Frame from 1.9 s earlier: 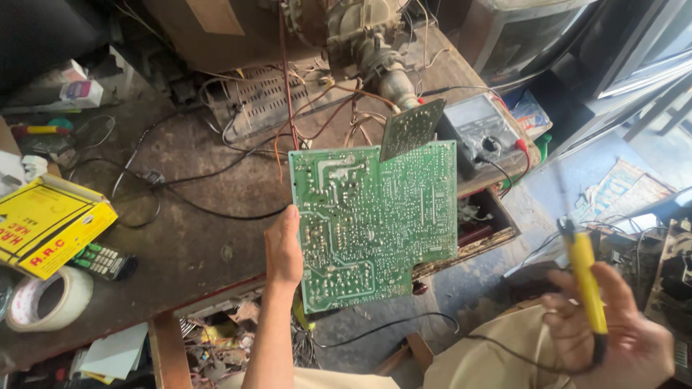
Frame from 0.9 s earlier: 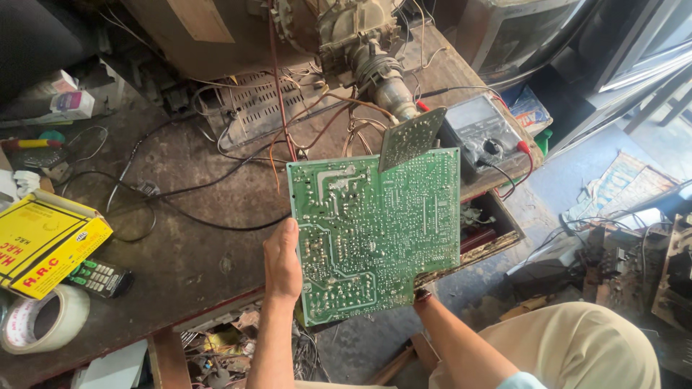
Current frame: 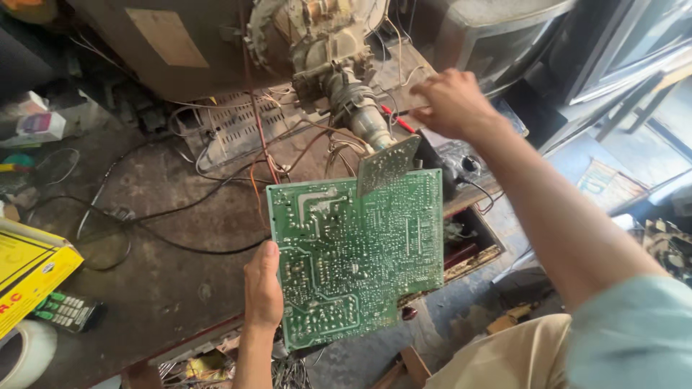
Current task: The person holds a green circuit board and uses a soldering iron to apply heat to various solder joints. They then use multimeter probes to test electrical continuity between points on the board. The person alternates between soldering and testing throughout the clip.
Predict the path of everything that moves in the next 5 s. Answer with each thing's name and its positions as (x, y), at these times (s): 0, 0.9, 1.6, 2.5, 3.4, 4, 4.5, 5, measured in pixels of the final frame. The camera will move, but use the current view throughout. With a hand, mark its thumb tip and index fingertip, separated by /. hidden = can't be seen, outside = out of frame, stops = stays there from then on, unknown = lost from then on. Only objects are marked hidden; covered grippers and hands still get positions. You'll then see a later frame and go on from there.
green circuit board: (357, 255) (357, 256) (361, 268) (373, 249) (378, 254) stops
red multimeter probe: (398, 120) hidden (328, 323) (277, 245) (300, 254) (305, 253) (305, 258) (299, 258)
black multimeter probe: hidden hidden (350, 301) (476, 238) (440, 266) (429, 270) (429, 265) (429, 277)
left hand: (267, 243)/(292, 245) (263, 246)/(280, 245) (321, 313)/(313, 296) (304, 237)/(296, 225) (331, 242)/(318, 239) (338, 243)/(327, 240) (339, 245)/(330, 242) (332, 246)/(323, 244)
right hand: (413, 116)/(417, 95) (603, 96)/(592, 95) (355, 304)/(346, 324) (446, 235)/(458, 214) (396, 264)/(401, 254) (388, 267)/(399, 265) (391, 265)/(400, 260) (386, 273)/(397, 269)

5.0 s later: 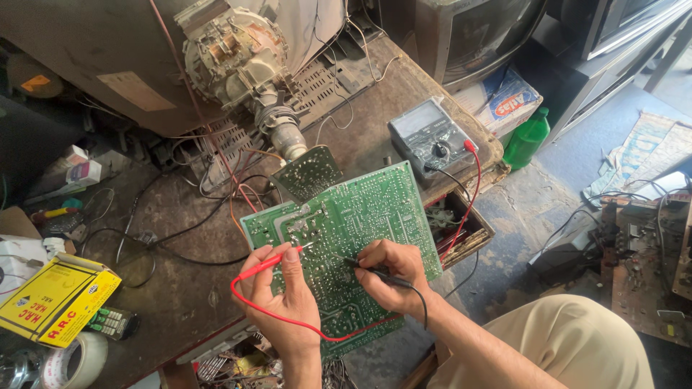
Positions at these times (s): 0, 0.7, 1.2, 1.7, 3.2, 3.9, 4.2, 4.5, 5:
red multimeter probe: (267, 264) (278, 256) (279, 253) (279, 253) (284, 258) stops
black multimeter probe: (381, 274) (375, 274) (373, 275) (373, 275) (369, 269) stops
left hand: (293, 251)/(288, 249) (305, 246)/(297, 242) (307, 243)/(299, 240) (307, 243)/(298, 240) (311, 243)/(299, 242) stops
right hand: (361, 270)/(369, 266) (361, 272)/(357, 264) (358, 272)/(366, 268) (357, 272)/(365, 267) (351, 264)/(358, 259) (353, 266)/(361, 261) (351, 264)/(360, 259) stops

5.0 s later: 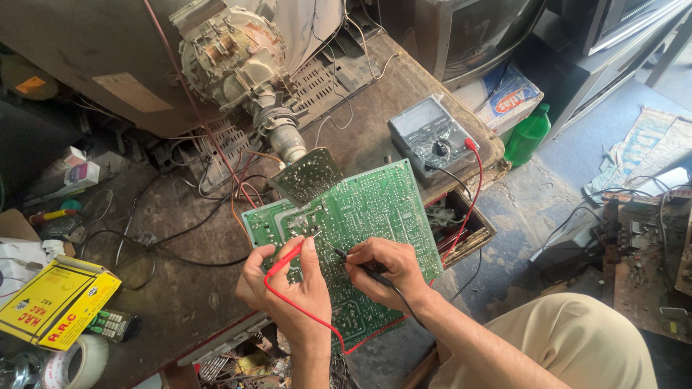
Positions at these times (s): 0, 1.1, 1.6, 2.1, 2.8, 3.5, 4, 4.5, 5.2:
red multimeter probe: (287, 258) (277, 258) (281, 256) (283, 255) (285, 254) (287, 254) (288, 253) (277, 252) (294, 219)
black multimeter probe: (367, 270) (370, 262) (370, 262) (369, 261) (364, 255) (363, 256) (363, 256) (376, 274) (372, 263)
left hand: (311, 244)/(300, 242) (304, 247)/(297, 249) (308, 246)/(299, 248) (311, 245)/(301, 245) (315, 245)/(303, 245) (316, 245)/(305, 245) (316, 245)/(306, 245) (299, 241)/(294, 239) (319, 217)/(311, 216)
right hand: (350, 267)/(355, 261) (356, 260)/(360, 254) (356, 260)/(360, 254) (356, 257)/(360, 252) (352, 254)/(352, 243) (352, 255)/(350, 247) (352, 256)/(350, 247) (361, 268)/(355, 258) (357, 261)/(354, 251)

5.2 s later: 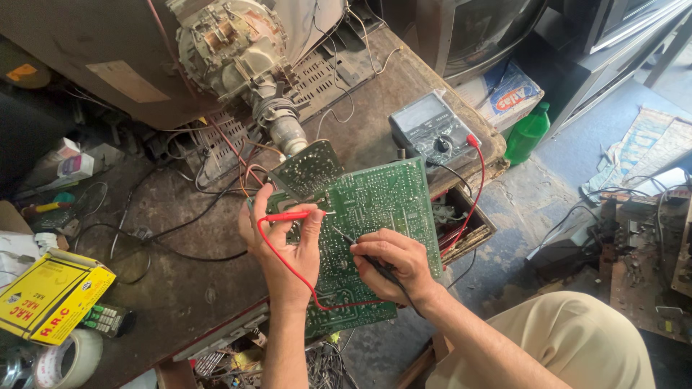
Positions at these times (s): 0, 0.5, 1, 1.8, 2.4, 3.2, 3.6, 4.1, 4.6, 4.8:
red multimeter probe: (294, 215) (293, 213) (295, 216) (297, 218) (291, 219) (271, 275) (275, 279) stops
black multimeter probe: (373, 260) (373, 255) (373, 255) (371, 254) (375, 254) (370, 284) (372, 288) (367, 283) stops
left hand: (320, 213)/(312, 212) (322, 209)/(314, 210) (323, 212)/(316, 212) (325, 214)/(316, 212) (319, 218)/(311, 214) (287, 260)/(286, 258) (294, 264)/(292, 260) stops
right hand: (358, 258)/(355, 248) (360, 251)/(363, 242) (359, 249)/(359, 239) (358, 252)/(357, 241) (363, 250)/(361, 241) (354, 277)/(352, 269) (357, 279)/(353, 275) (351, 273)/(345, 269) stops

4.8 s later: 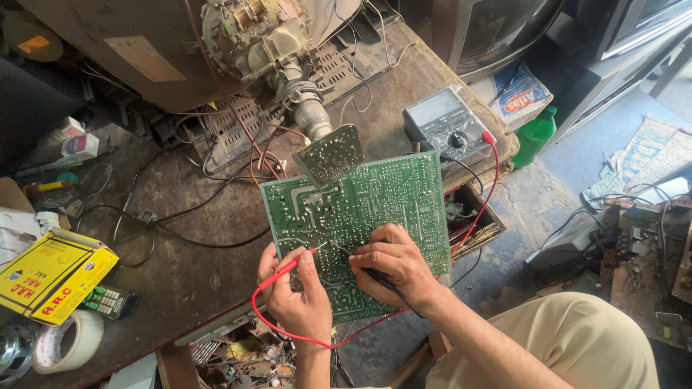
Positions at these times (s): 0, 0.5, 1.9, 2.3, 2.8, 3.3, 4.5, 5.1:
red multimeter probe: (285, 269) (286, 271) (308, 274) (309, 275) (309, 274) (293, 276) stops
black multimeter probe: (374, 273) (370, 272) (366, 246) (365, 246) (364, 245) (378, 248) (375, 275) (376, 279)
left hand: (307, 254)/(302, 250) (306, 255)/(303, 251) (323, 263)/(314, 253) (324, 263)/(314, 253) (323, 263)/(313, 253) (311, 262)/(304, 253) stops
right hand: (357, 269)/(353, 261) (356, 269)/(352, 261) (354, 252)/(366, 244) (351, 253)/(362, 245) (351, 255)/(360, 245) (359, 249)/(372, 244) (354, 264)/(352, 255) (356, 270)/(351, 260)

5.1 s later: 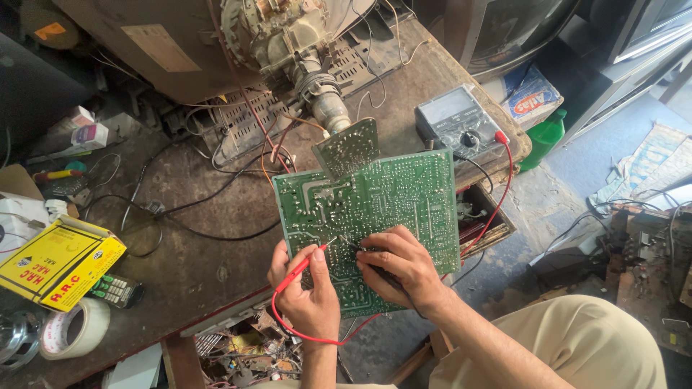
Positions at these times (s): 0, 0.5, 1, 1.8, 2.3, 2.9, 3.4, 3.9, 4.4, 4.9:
red multimeter probe: (301, 267) (300, 267) (305, 270) (367, 310) (558, 215) (441, 254) (494, 311) (598, 286) (414, 250) (385, 259)
black multimeter probe: (385, 274) (377, 276) (385, 268) (353, 324) (421, 329) (368, 315) (416, 311) (430, 306) (278, 271) (299, 266)
left hand: (319, 253)/(313, 246) (319, 252)/(314, 246) (322, 258)/(312, 253) (357, 308)/(341, 288) (408, 323)/(412, 301) (385, 302)/(376, 295) (432, 300)/(421, 297) (447, 291)/(432, 284) (295, 261)/(287, 250) (321, 255)/(310, 252)
right hand: (364, 265)/(361, 255) (360, 270)/(356, 259) (361, 266)/(368, 249) (373, 325)/(364, 299) (542, 186)/(546, 191) (448, 276)/(432, 267) (490, 338)/(470, 318) (568, 300)/(556, 281) (401, 249)/(389, 232) (370, 255)/(368, 248)

